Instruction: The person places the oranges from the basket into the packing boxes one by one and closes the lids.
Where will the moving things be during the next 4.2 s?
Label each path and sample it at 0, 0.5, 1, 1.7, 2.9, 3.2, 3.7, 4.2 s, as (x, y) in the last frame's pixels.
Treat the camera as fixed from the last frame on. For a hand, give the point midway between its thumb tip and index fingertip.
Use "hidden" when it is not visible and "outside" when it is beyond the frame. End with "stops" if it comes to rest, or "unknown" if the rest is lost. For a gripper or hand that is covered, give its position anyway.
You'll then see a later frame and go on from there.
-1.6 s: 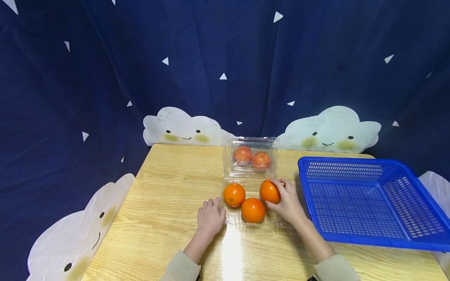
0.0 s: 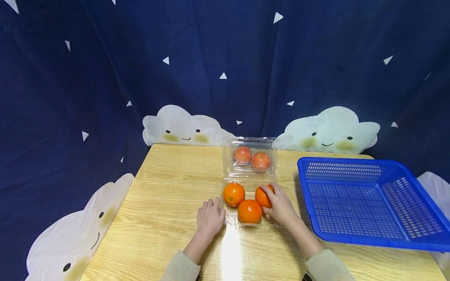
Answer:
right hand: (263, 197) (263, 197) (267, 179) (278, 159) (276, 160) (275, 159) (275, 156) (278, 152)

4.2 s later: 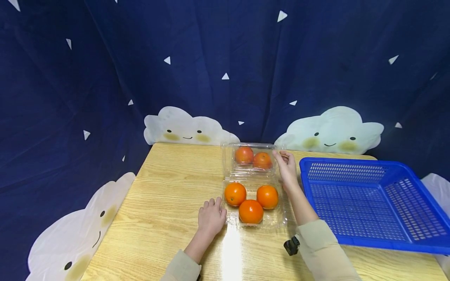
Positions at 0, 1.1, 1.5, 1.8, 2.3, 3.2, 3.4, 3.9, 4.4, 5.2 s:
left hand: (224, 205) (224, 206) (224, 206) (224, 205) (224, 203) (219, 188) (218, 185) (222, 183) (228, 187) (230, 193)
right hand: (280, 152) (283, 159) (284, 164) (285, 168) (286, 177) (286, 184) (286, 185) (286, 188) (285, 191) (284, 198)

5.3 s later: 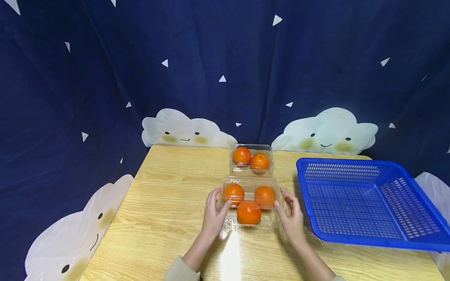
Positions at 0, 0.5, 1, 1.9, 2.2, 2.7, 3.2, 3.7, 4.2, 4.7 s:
right hand: (281, 199) (280, 204) (280, 209) (278, 213) (279, 214) (284, 213) (285, 217) (279, 223) (280, 228) (281, 227)

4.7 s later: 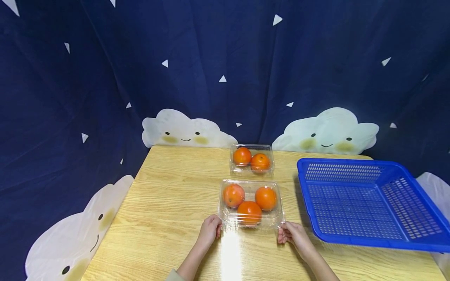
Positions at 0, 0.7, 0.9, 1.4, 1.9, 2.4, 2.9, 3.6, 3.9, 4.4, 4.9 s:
left hand: (223, 224) (223, 223) (222, 223) (221, 221) (225, 210) (231, 210) (234, 211) (234, 211) (235, 209) (236, 205) (236, 202)
right hand: (282, 227) (281, 229) (282, 227) (286, 218) (281, 213) (274, 212) (270, 213) (270, 214) (270, 212) (271, 208) (271, 205)

